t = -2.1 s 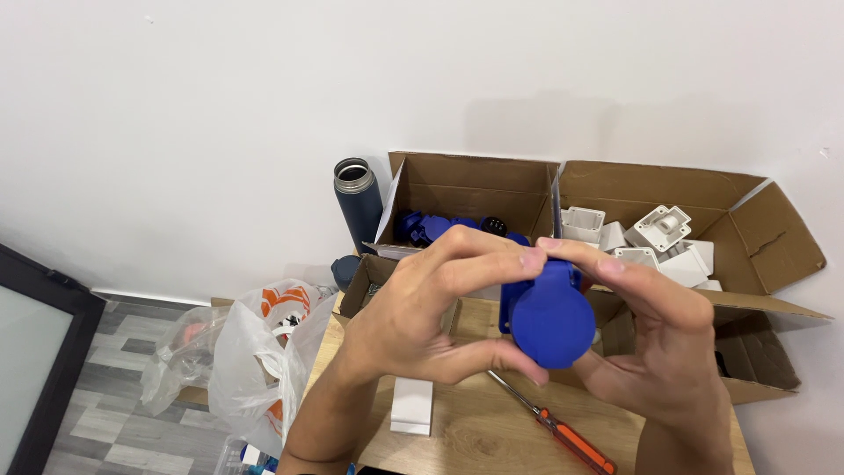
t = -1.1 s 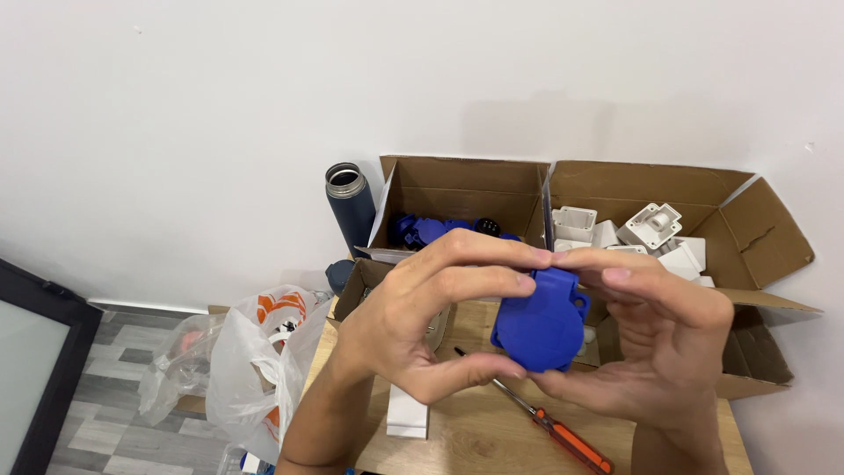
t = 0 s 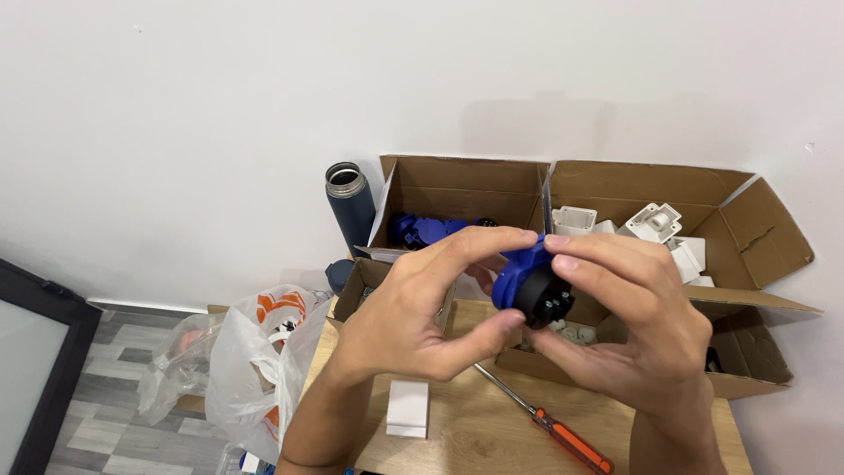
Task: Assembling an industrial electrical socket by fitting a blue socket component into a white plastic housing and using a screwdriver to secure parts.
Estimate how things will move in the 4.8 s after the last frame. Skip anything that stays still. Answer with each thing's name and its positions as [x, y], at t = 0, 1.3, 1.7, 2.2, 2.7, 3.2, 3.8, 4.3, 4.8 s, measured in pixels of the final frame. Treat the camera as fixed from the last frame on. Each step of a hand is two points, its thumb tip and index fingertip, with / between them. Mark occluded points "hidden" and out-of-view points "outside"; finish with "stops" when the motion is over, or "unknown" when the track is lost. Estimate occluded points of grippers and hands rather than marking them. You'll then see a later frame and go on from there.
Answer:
blue socket component with lid: [533, 285] [531, 274] [531, 273] [531, 273] [531, 274] [531, 274] [532, 273] [458, 204] [437, 230]
left hand: [518, 316]/[525, 239] [491, 279]/[524, 224] [490, 277]/[523, 222] [491, 278]/[521, 222] [491, 278]/[523, 223] [492, 278]/[524, 223] [497, 278]/[525, 218] [469, 223]/[467, 170] [459, 224]/[453, 191]
right hand: [519, 310]/[562, 267] [517, 302]/[568, 250] [514, 302]/[566, 247] [513, 300]/[563, 248] [512, 302]/[563, 249] [514, 302]/[560, 251] [510, 301]/[559, 249] [430, 391]/[421, 330] [440, 442]/[404, 400]

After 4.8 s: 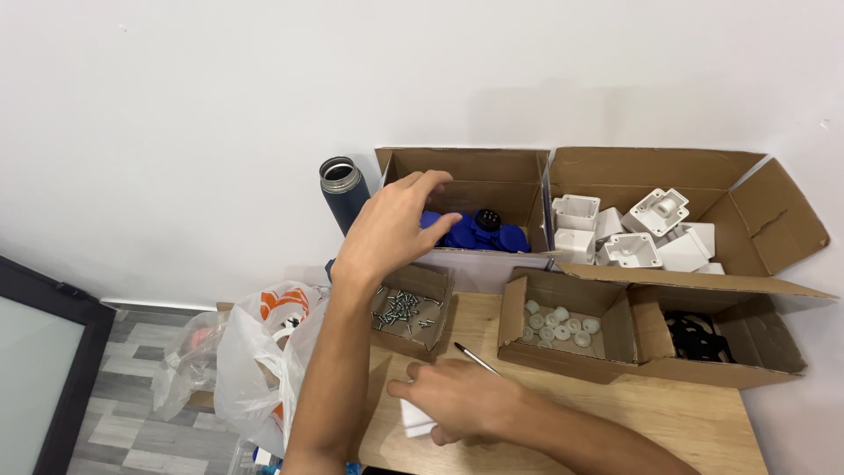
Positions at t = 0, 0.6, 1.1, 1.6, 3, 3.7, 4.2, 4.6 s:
white plastic housing: [418, 413] [535, 290] [536, 277] [549, 295] [558, 278] [545, 300] [547, 291] [543, 281]
left hand: [455, 217]/[449, 183] [475, 259]/[512, 227] [505, 324]/[495, 215] [482, 296]/[531, 314] [528, 328]/[506, 258] [518, 349]/[500, 226] [493, 311]/[510, 240] [519, 350]/[493, 212]
right hand: [443, 438]/[406, 396] [548, 343]/[583, 265] [568, 392]/[620, 220] [539, 342]/[583, 221] [542, 323]/[609, 225] [553, 398]/[605, 238] [543, 334]/[586, 224] [539, 318]/[589, 265]

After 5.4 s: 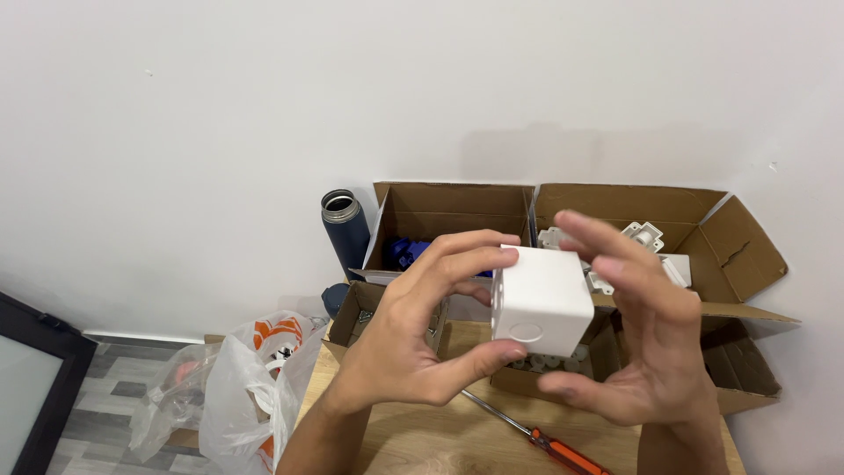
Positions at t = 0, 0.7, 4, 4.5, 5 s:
white plastic housing: [542, 298] [526, 283] hidden hidden hidden
left hand: [520, 349]/[514, 258] [472, 293]/[518, 278] outside outside outside
right hand: [546, 388]/[608, 269] [530, 342]/[573, 260] unknown

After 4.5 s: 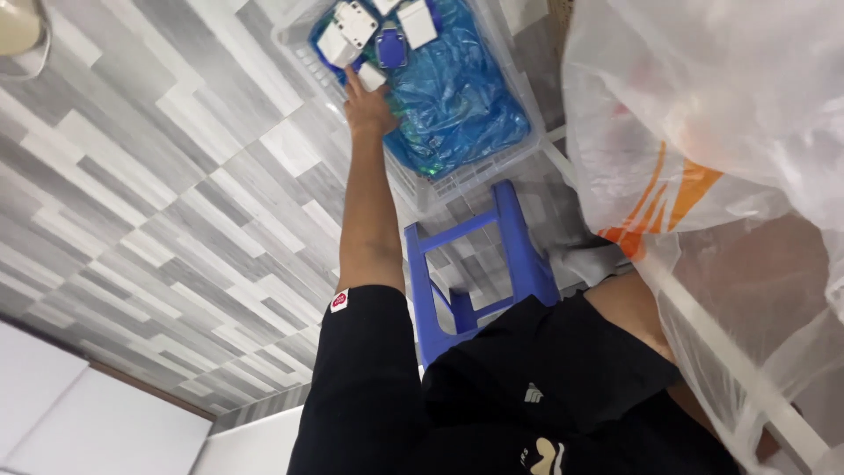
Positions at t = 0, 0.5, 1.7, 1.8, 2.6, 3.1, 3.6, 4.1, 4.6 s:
assembled blue and white socket: [369, 77] [399, 87] outside outside outside outside outside outside outside
left hand: [401, 118]/[389, 84] [420, 119]/[413, 87] outside outside outside outside outside outside outside

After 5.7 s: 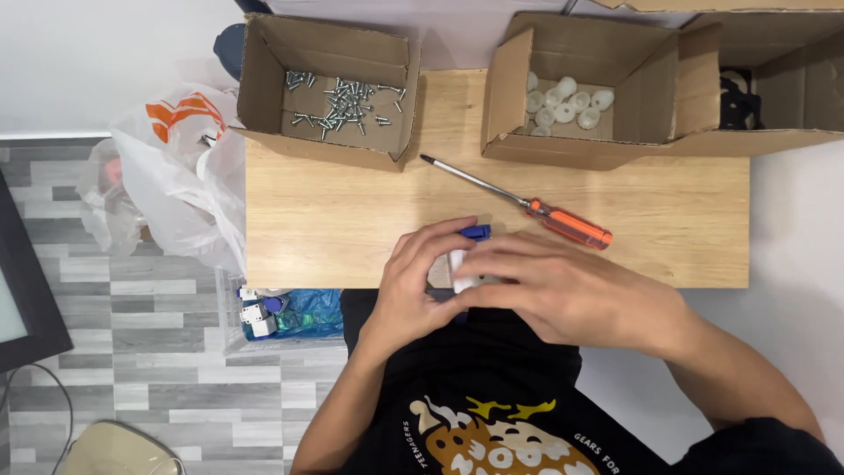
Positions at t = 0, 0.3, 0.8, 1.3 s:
right hand: [489, 296]/[475, 303] [481, 292]/[484, 282] [495, 285]/[479, 296] [490, 279]/[485, 275]

